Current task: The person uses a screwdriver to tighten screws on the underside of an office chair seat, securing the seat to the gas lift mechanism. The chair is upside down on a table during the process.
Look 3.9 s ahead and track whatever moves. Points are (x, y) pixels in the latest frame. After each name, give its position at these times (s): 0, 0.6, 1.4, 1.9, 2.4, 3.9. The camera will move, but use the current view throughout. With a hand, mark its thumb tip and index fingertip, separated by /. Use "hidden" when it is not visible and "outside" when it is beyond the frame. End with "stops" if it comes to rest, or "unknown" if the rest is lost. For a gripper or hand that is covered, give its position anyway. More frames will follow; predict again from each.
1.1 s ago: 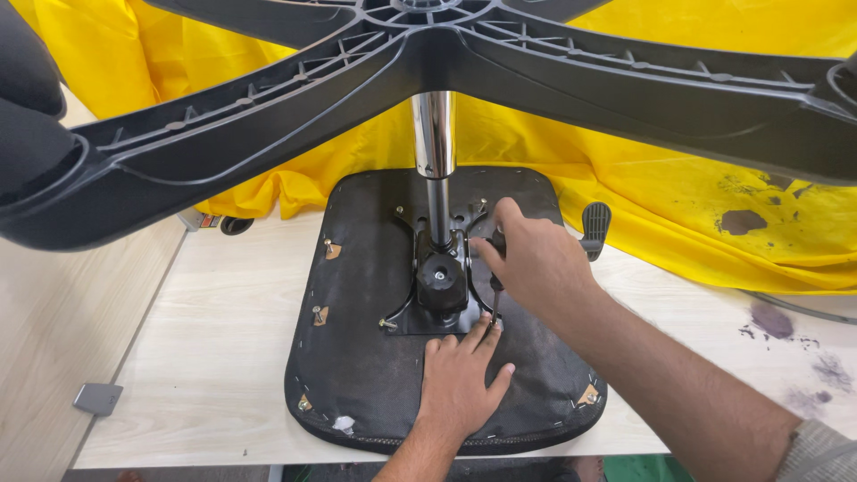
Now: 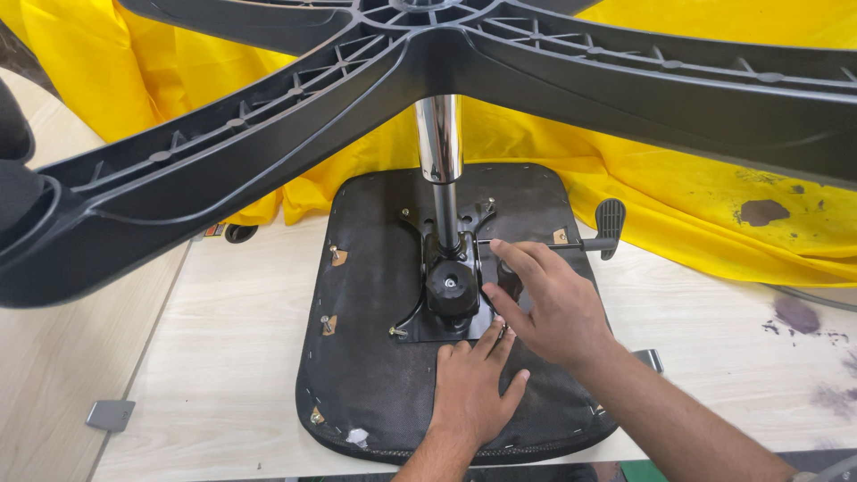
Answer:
right hand: (493, 292)/(502, 241) (501, 283)/(524, 230) (500, 277)/(511, 236) (509, 287)/(511, 235) (499, 281)/(512, 234) (504, 285)/(518, 242)

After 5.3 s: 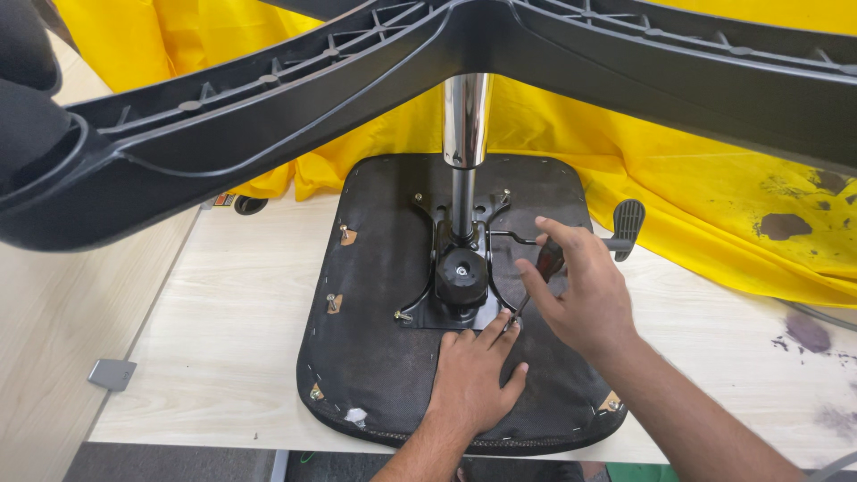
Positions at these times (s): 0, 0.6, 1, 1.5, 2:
dark-handled screwdriver: (545, 266) (544, 267) (540, 266) (532, 270) (580, 284)
right hand: (522, 267)/(541, 220) (523, 262)/(544, 218) (515, 266)/(548, 212) (520, 279)/(530, 224) (567, 266)/(603, 238)

